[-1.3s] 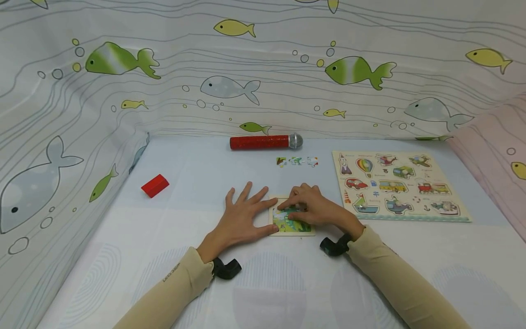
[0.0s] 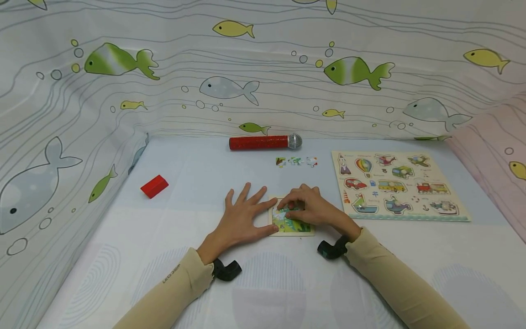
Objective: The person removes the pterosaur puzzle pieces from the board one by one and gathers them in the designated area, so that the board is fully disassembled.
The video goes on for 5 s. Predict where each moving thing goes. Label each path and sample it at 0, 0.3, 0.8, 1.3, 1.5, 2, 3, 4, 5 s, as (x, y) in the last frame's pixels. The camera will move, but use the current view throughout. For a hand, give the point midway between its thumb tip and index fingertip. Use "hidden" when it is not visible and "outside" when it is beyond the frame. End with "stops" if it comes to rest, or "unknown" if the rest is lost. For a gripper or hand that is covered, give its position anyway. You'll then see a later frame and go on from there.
pale blue and green jigsaw piece: (279, 216) (279, 215) (279, 214) (278, 210) (279, 206) (286, 184) (283, 177) stops
right hand: (277, 214) (277, 214) (276, 214) (276, 208) (278, 202) (284, 182) (280, 178) (279, 176) (287, 211)

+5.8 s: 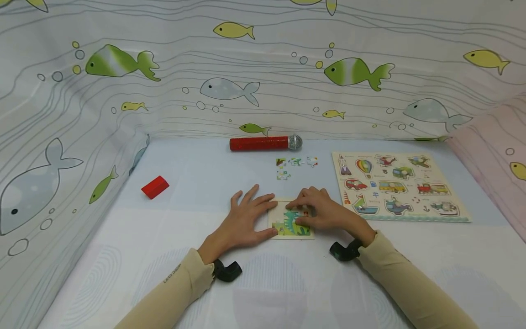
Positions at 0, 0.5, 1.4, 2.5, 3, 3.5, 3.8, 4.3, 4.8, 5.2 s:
teal jigsaw piece: (290, 218) (290, 218) (290, 217) (291, 216) (290, 217) (291, 217) (291, 216) (294, 212) (300, 197) (301, 183)
right hand: (287, 217) (286, 216) (287, 216) (285, 218) (285, 217) (284, 218) (285, 218) (287, 213) (295, 197) (297, 181)

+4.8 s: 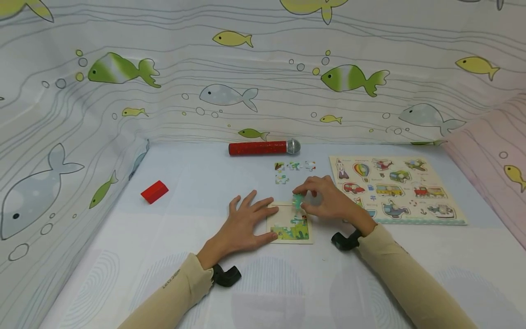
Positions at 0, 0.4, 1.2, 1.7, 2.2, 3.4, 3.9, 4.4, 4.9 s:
teal jigsaw piece: (298, 200) (300, 186) (295, 181) stops
right hand: (293, 200) (296, 185) (291, 180) (290, 180) (291, 179) (294, 217) (293, 224) stops

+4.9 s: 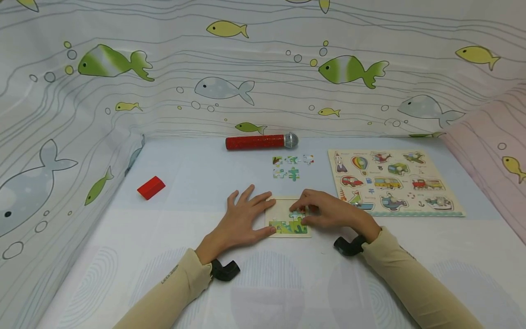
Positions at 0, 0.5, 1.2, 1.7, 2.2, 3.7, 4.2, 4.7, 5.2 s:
jigsaw piece with red detail: (298, 215) (297, 214) (297, 209) (300, 204) (311, 188) (310, 175) stops
right hand: (291, 218) (291, 217) (292, 210) (295, 204) (305, 188) (306, 175) (305, 175) (287, 199) (273, 224)

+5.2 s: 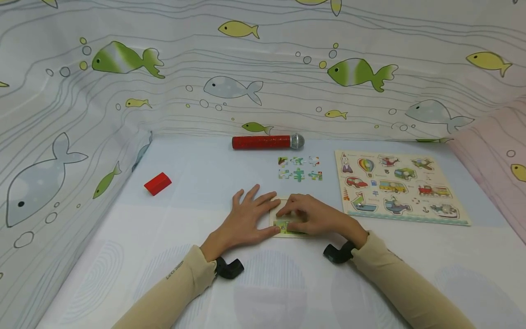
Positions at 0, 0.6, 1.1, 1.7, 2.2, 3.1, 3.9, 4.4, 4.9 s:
green jigsaw piece with dark corner: (281, 226) (280, 225) (281, 225) (280, 225) (280, 225) (280, 225) (289, 200) (287, 190) (286, 189)
right hand: (278, 224) (276, 226) (276, 226) (276, 226) (277, 225) (273, 224) (284, 197) (282, 186) (280, 189)

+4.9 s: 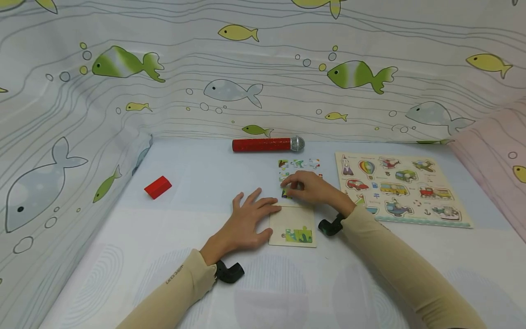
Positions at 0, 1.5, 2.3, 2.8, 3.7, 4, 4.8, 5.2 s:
right hand: (280, 191) (290, 202) (288, 238) stops

